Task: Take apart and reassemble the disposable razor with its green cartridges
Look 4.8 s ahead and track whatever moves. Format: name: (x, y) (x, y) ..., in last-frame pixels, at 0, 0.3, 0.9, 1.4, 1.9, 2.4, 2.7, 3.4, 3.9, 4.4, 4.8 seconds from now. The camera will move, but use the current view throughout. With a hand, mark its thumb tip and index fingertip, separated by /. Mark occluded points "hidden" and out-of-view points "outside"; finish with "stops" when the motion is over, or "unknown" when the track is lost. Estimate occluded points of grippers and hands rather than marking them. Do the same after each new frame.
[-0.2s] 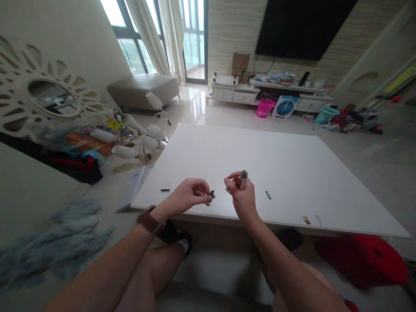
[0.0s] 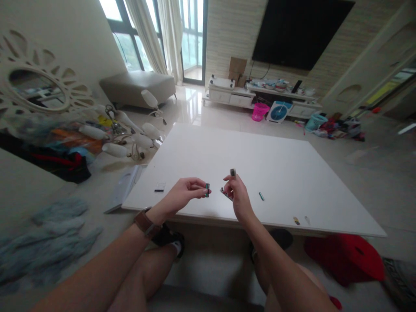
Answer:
white toothbrush with dark bristles: (234, 179) (221, 180) (216, 187) (237, 181) (227, 185) (223, 193) (229, 187) (222, 196) (238, 178) (230, 184) (240, 175)
green razor cartridge: (207, 190) (205, 184) (204, 182) (207, 185) (207, 185) (208, 190) stops
left hand: (211, 191)/(209, 189) (209, 185)/(209, 185) (206, 181)/(204, 180) (208, 185)/(204, 183) (208, 187)/(202, 183) (209, 188)/(203, 185) (209, 188)/(202, 185) (210, 190)/(202, 186) stops
right hand: (230, 177)/(225, 182) (218, 181)/(217, 187) (219, 187)/(223, 198) (235, 183)/(231, 190) (228, 185)/(228, 193) (227, 188)/(225, 195) (230, 185)/(227, 190) (230, 187)/(228, 193) (236, 182)/(233, 187) (231, 185)/(229, 190) (239, 178)/(235, 182)

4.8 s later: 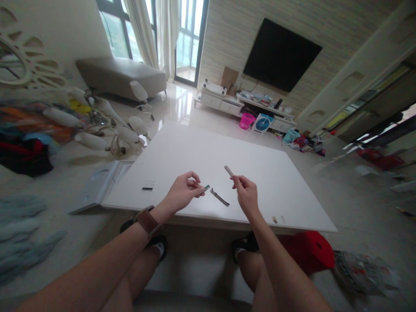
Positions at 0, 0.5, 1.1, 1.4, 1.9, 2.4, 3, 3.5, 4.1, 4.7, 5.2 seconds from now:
white toothbrush with dark bristles: (233, 176) (228, 188) (224, 191) (227, 189) (229, 193) (224, 185) (217, 195) (213, 202) (205, 207) (196, 257) (195, 260)
left hand: (209, 189)/(200, 184) (212, 195)/(209, 187) (213, 194)/(214, 192) (213, 195)/(214, 193) (213, 192)/(213, 191) (210, 186)/(208, 188) (207, 187)/(207, 188) (206, 187)/(206, 188) (208, 188)/(206, 189) (203, 185)/(202, 184) (202, 186)/(202, 183)
right hand: (232, 178)/(228, 182) (216, 189)/(215, 194) (209, 196)/(215, 196) (213, 192)/(213, 191) (216, 189)/(217, 193) (223, 187)/(217, 192) (217, 198)/(210, 195) (215, 202)/(209, 203) (206, 210)/(204, 216) (190, 266)/(191, 263) (188, 274)/(189, 268)

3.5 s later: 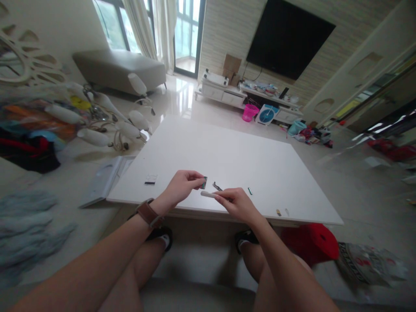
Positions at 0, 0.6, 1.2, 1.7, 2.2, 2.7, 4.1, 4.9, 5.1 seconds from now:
white toothbrush with dark bristles: (214, 196) (207, 202) (199, 249) (198, 252) (198, 254) (197, 256) (196, 257) (223, 206) (229, 192)
green razor cartridge: (204, 183) (206, 184) (203, 181) (204, 179) (205, 177) (204, 177) (205, 177) (200, 174) (199, 173)
left hand: (208, 181)/(207, 182) (209, 182)/(208, 183) (204, 179)/(204, 178) (203, 181)/(204, 177) (203, 179)/(207, 177) (203, 178)/(207, 177) (203, 178)/(208, 177) (199, 173)/(203, 172) (198, 172)/(202, 172)
right hand: (217, 196)/(211, 197) (208, 204)/(206, 210) (194, 258)/(194, 255) (191, 265)/(192, 260) (190, 268)/(192, 261) (189, 270)/(193, 262) (190, 269)/(193, 263) (221, 208)/(219, 207) (227, 192)/(224, 191)

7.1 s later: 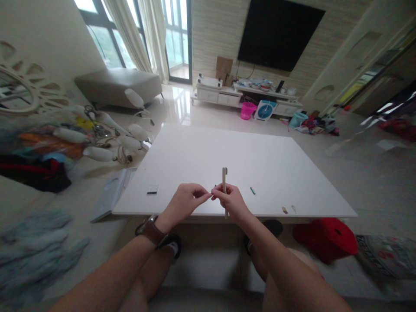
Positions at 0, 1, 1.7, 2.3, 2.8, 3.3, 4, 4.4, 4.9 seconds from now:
white toothbrush with dark bristles: (225, 190) (219, 185) (234, 192) (237, 195) (241, 198) stops
green razor cartridge: (212, 193) (203, 187) (166, 172) (197, 189) (209, 189) (219, 186) (214, 183) (205, 188) (204, 193)
clear cartridge tray with a spare cartridge: (153, 190) (153, 190) (153, 190) (153, 190) (161, 187) (169, 185) (205, 197) (200, 194) (201, 197)
left hand: (212, 194)/(210, 199) (203, 190)/(204, 187) (171, 175)/(169, 173) (201, 193)/(195, 188) (175, 189)/(176, 179) (171, 190)/(171, 180) (210, 190)/(209, 187) (203, 181)/(207, 183) (206, 184)/(211, 185)
right hand: (211, 190)/(213, 194) (212, 185)/(211, 188) (236, 192)/(233, 191) (216, 190)/(215, 189) (211, 188)/(206, 188) (221, 186)/(220, 183) (216, 184)/(217, 182) (208, 188)/(207, 187) (209, 192)/(206, 191)

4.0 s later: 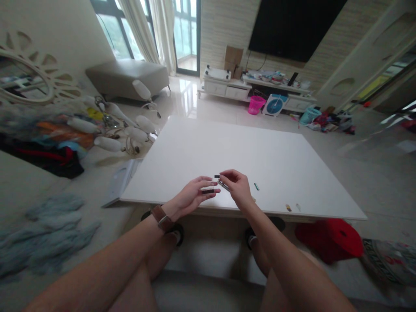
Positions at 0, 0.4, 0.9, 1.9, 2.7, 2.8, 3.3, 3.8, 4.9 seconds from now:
green razor cartridge: (218, 176) (208, 181) (207, 185) (210, 185) (205, 186) stops
left hand: (213, 182)/(212, 180) (206, 173)/(210, 175) (209, 176)/(214, 177) (213, 182)/(212, 177) (211, 183)/(209, 179) (210, 183)/(209, 179) (210, 184)/(209, 180) (208, 185)/(208, 181) (212, 184)/(210, 179)
right hand: (219, 177)/(220, 176) (211, 180)/(211, 180) (212, 184)/(209, 184) (215, 185)/(212, 179) (212, 187)/(209, 182) stops

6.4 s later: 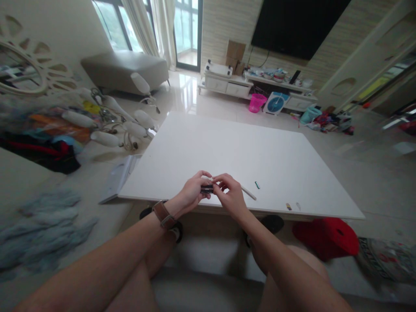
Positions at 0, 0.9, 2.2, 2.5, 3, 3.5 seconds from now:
green razor cartridge: (207, 186) (207, 187) (204, 184) (199, 177) stops
clear cartridge tray with a spare cartridge: (207, 189) (206, 190) (204, 186) (199, 180) stops
left hand: (213, 183)/(211, 178) (213, 184)/(211, 179) (210, 181)/(208, 175) (202, 175)/(200, 168) (203, 174)/(201, 168) (202, 171)/(203, 170)
right hand: (215, 186)/(211, 185) (215, 186)/(211, 185) (220, 179)/(219, 171) (230, 180)/(228, 178) (221, 194)/(220, 191) (247, 187)/(250, 183)

